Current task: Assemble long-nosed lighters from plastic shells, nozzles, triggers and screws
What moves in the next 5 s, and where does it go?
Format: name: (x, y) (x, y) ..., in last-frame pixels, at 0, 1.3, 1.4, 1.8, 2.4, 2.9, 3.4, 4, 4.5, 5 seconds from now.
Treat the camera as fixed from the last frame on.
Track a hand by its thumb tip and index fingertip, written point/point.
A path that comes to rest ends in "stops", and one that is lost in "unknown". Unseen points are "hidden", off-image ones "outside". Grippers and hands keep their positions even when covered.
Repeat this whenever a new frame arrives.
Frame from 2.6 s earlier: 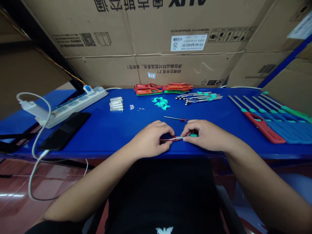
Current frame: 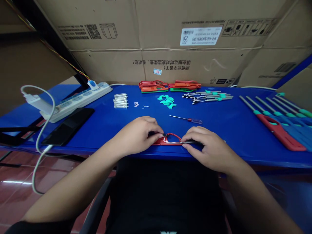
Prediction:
left hand: (162, 134)/(165, 135) (164, 137)/(162, 139) (164, 137)/(160, 139) (165, 137)/(161, 137) (165, 146)/(166, 143) (167, 152)/(168, 153) (170, 148)/(171, 146) (166, 146)/(169, 147) (170, 146)/(170, 146) (170, 149)/(170, 149)

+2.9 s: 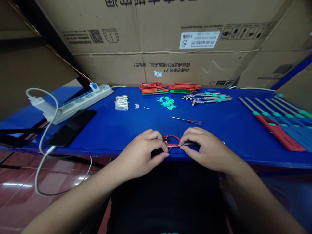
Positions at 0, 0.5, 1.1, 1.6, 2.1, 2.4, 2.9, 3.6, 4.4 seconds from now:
left hand: (168, 153)/(168, 153) (171, 149)/(172, 146) (167, 146)/(169, 147) (171, 147)/(171, 147) (170, 150)/(170, 149) (172, 156)/(171, 154) (168, 149)/(170, 148) (167, 154)/(170, 153) (165, 152)/(168, 151)
right hand: (183, 146)/(181, 147) (183, 145)/(181, 147) (183, 145)/(181, 146) (182, 145)/(181, 146) (183, 147)/(180, 144) (183, 147)/(180, 143) (181, 146)/(178, 149) (181, 149)/(176, 151) (185, 147)/(180, 148)

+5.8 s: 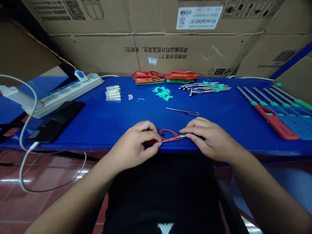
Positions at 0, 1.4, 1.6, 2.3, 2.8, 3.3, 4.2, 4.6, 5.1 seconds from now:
red lighter shell half: (161, 138) (158, 138) (159, 138) (158, 138) (159, 138) (159, 137) (154, 140) stops
left hand: (160, 143)/(163, 144) (160, 143)/(164, 136) (159, 144)/(162, 139) (158, 144)/(163, 144) (158, 144)/(164, 144) (158, 144)/(162, 146) (139, 123)/(142, 118) (140, 70)/(140, 77) (153, 152)/(172, 127)
right hand: (188, 135)/(178, 133) (185, 134)/(180, 137) (186, 134)/(179, 136) (185, 139)/(177, 135) (176, 142)/(171, 143) (175, 141)/(172, 144) (188, 124)/(184, 121) (193, 75)/(191, 76) (188, 87)/(186, 89)

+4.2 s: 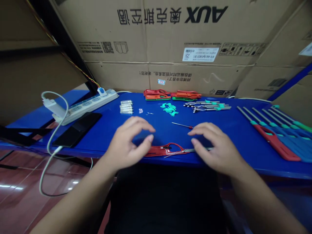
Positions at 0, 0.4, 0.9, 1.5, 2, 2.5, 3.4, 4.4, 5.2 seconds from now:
green plastic trigger: hidden hidden hidden (174, 114) (176, 116) (173, 128) (172, 147) stops
left hand: (152, 135)/(155, 131) (153, 90)/(152, 95) (161, 162)/(178, 140) (164, 115)/(165, 111) (165, 127)/(166, 117) (170, 132)/(167, 136) (165, 156)/(168, 147) (162, 154)/(170, 154) (166, 155)/(167, 152)
right hand: (193, 138)/(189, 135) (196, 96)/(195, 96) (192, 105)/(190, 106) (177, 115)/(172, 113) (179, 119)/(177, 118) (173, 132)/(168, 127) (179, 149)/(176, 150) (180, 150)/(178, 154) (178, 149)/(180, 155)

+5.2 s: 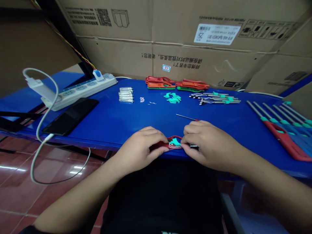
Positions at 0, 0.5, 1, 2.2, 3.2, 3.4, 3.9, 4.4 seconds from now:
red lighter shell half: (164, 145) (165, 143) (163, 143) (163, 140) (163, 140) (166, 140) (167, 137) (165, 136)
metal nozzle with green collar: (195, 146) (195, 146) (195, 146) (195, 146) hidden hidden (202, 138) (206, 140)
green plastic trigger: (175, 142) (173, 141) (173, 141) (173, 142) (172, 139) (173, 138) (174, 137) (174, 136)
left hand: (169, 150)/(171, 146) (165, 148)/(172, 148) (166, 148)/(167, 141) (162, 146)/(177, 147) (166, 145)/(173, 135) (167, 145)/(182, 133) (166, 144)/(181, 131) (161, 142)/(169, 129)
right hand: (183, 144)/(184, 150) (181, 145)/(181, 149) (181, 145)/(181, 149) (179, 145)/(181, 149) (172, 137)/(179, 139) (183, 133)/(186, 135) (196, 141)/(190, 133) (199, 141)/(192, 134)

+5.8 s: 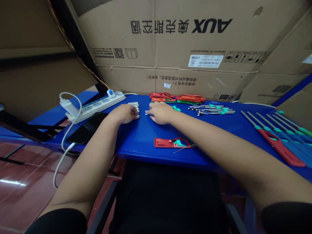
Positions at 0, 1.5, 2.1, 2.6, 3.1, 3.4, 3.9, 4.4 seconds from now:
small white cylindrical lighter part: (136, 116) (182, 111) (182, 112) (181, 116) (182, 117) (181, 123) stops
tiny pale pink fitting: (147, 112) (184, 108) (185, 109) (183, 115) (183, 116) (183, 123) (182, 122) (183, 119)
left hand: (138, 118)/(137, 117) (183, 113)/(184, 108) (184, 114)/(185, 109) (182, 115)/(184, 114) (180, 117)/(183, 117) (179, 122)/(181, 124) (180, 122)/(181, 123) (181, 121)/(185, 119)
right hand: (150, 116)/(147, 114) (186, 109)/(186, 109) (186, 111)/(184, 111) (187, 115)/(185, 118) (186, 118)/(185, 120) (187, 123)/(185, 126) (186, 122)/(186, 125) (187, 116)/(186, 118)

